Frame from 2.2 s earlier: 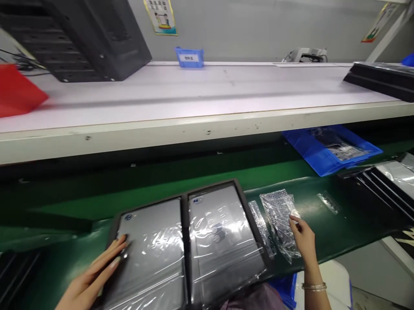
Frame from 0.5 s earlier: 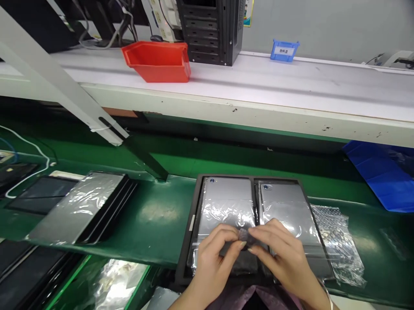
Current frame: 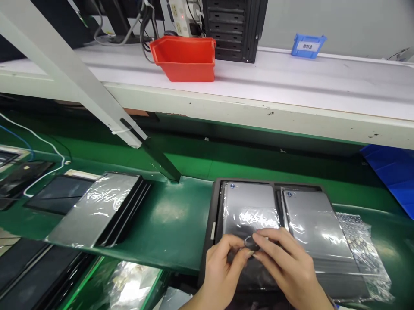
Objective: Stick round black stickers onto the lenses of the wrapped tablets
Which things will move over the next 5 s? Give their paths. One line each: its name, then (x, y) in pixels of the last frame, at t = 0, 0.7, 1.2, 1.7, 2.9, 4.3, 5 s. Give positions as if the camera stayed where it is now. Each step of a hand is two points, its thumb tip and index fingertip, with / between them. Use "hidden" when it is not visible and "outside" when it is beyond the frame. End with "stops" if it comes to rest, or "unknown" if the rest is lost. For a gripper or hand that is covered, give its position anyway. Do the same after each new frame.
gray tablet in clear wrap: (249, 224) (249, 224) (249, 224) (249, 224) (249, 224) (249, 224) (252, 234)
small round lens sticker: (249, 242) (227, 198) (230, 182) (229, 181) (229, 181) (233, 183) (235, 185)
left hand: (245, 246)/(245, 252) (227, 207)/(223, 215) (227, 204)/(227, 206) (226, 199)/(226, 200) (226, 199)/(226, 201) (228, 197)/(227, 200) (234, 203)/(239, 206)
right hand: (262, 255)/(251, 240) (235, 205)/(224, 199) (241, 189)/(233, 186) (240, 189)/(232, 185) (238, 187)/(234, 186) (242, 191)/(234, 186) (298, 195)/(291, 193)

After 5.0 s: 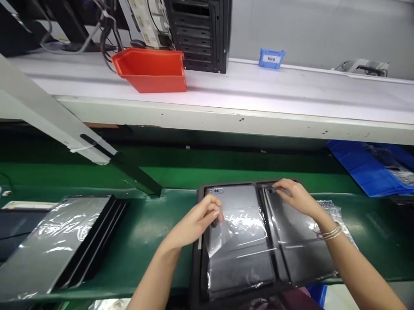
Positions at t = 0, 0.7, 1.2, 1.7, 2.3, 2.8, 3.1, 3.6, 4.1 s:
gray tablet in clear wrap: (238, 237) (241, 240) (240, 237) (237, 239) (210, 253) outside (161, 307) (76, 289) outside
gray tablet in clear wrap: (299, 234) (303, 229) (297, 226) (312, 226) (246, 245) (231, 260) (214, 279) outside (3, 260)
left hand: (217, 209)/(222, 211) (235, 211)/(236, 217) (219, 194)/(214, 195) (221, 243)/(209, 249) (205, 252)/(205, 252) (211, 295)/(214, 274) outside/(186, 304) outside outside
right hand: (277, 191)/(271, 190) (315, 196)/(315, 201) (310, 195)/(308, 192) (331, 218)/(326, 213) (270, 230)/(266, 217) (250, 240)/(250, 223) unknown

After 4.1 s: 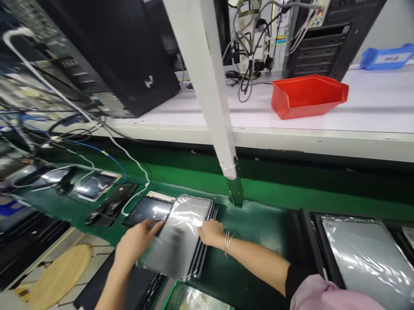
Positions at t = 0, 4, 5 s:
gray tablet in clear wrap: (178, 243) (248, 265) hidden
gray tablet in clear wrap: (178, 235) (244, 257) hidden
gray tablet in clear wrap: (367, 263) (367, 263) (363, 277)
left hand: (167, 224)/(163, 229) outside (360, 253)/(356, 261)
right hand: (196, 230)/(198, 237) outside (408, 255)/(409, 263)

